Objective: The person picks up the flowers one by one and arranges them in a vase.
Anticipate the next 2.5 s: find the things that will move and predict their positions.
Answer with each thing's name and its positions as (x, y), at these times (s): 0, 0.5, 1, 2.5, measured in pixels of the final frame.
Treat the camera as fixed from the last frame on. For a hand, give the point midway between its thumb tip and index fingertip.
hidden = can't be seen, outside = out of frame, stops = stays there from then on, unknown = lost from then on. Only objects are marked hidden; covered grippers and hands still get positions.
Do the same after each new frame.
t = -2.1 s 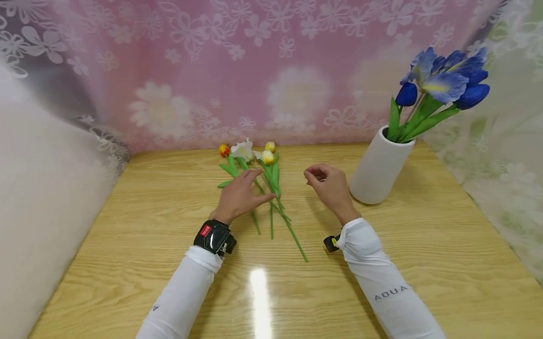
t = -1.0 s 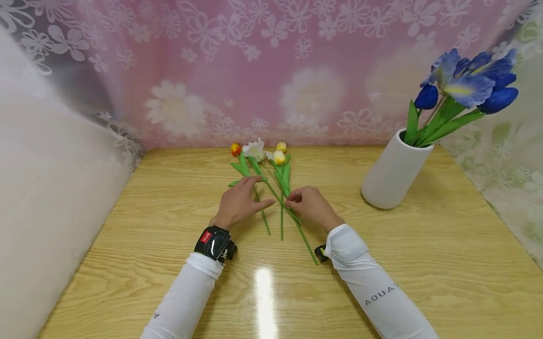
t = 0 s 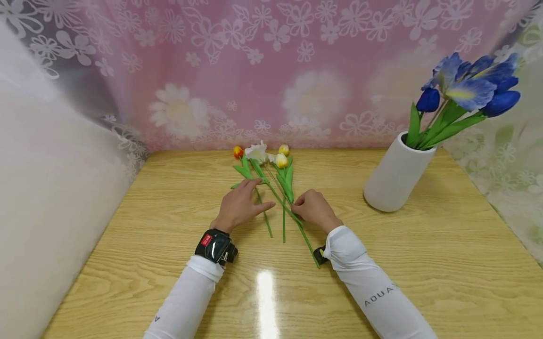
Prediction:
pale yellow tulip: (289, 192) (298, 183) (319, 160) (451, 84)
left hand: (272, 191) (276, 189) (290, 183) (338, 179)
right hand: (299, 211) (304, 202) (321, 180) (417, 120)

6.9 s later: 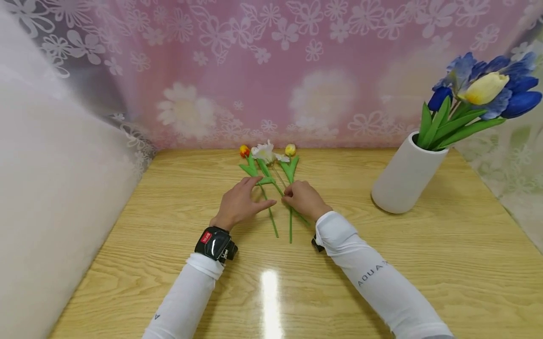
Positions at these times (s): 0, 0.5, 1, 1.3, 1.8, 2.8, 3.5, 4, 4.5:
white tulip: (268, 175) (265, 175) (264, 171) (268, 169) (281, 153) (334, 109) (395, 78) (438, 69) (494, 45)
left hand: (272, 189) (270, 189) (272, 189) (273, 189) (272, 187) (291, 179) (320, 173) (338, 170) (346, 169)
right hand: (286, 198) (287, 198) (291, 193) (295, 190) (304, 179) (340, 152) (383, 133) (416, 118) (457, 100)

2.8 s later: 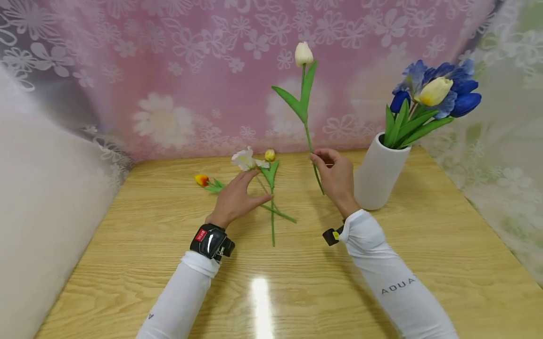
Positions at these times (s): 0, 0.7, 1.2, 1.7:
white tulip: (305, 114) (356, 85) (391, 76) (435, 55)
left hand: (270, 182) (297, 175) (313, 171) (321, 170)
right hand: (314, 154) (351, 135) (379, 120) (412, 103)

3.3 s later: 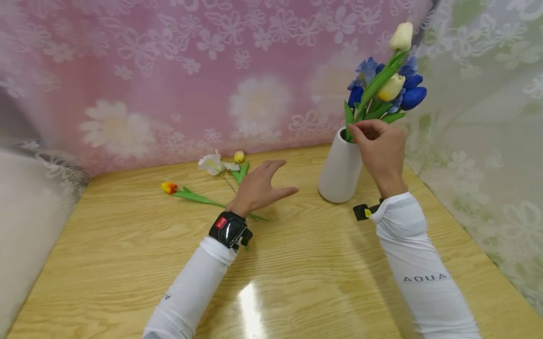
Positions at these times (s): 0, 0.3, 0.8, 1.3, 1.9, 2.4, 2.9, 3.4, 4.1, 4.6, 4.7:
white tulip: (372, 90) (355, 111) stops
orange-red tulip: (201, 199) (201, 199) (201, 199) (201, 199) (201, 199) (201, 199) (201, 199) (195, 202) (197, 198) (210, 171) (214, 165)
left hand: (295, 175) (285, 178) (261, 183) (240, 189) (221, 195) (210, 200) (208, 202) (208, 202) (210, 200) (217, 195) (220, 194)
right hand: (354, 126) (340, 136) (306, 154) (277, 169) (250, 187) (231, 199) (227, 205) (228, 209) (231, 205) (240, 189) (244, 186)

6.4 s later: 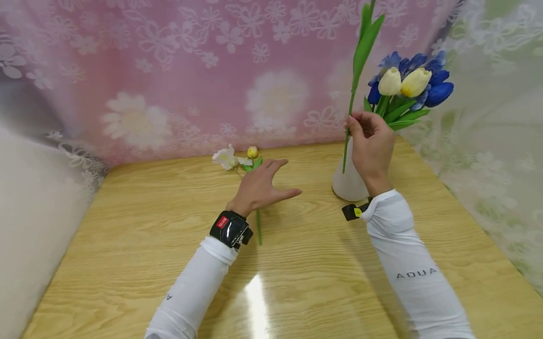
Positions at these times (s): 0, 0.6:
orange-red tulip: (356, 73) (411, 47)
left hand: (297, 175) (310, 173)
right hand: (353, 116) (388, 90)

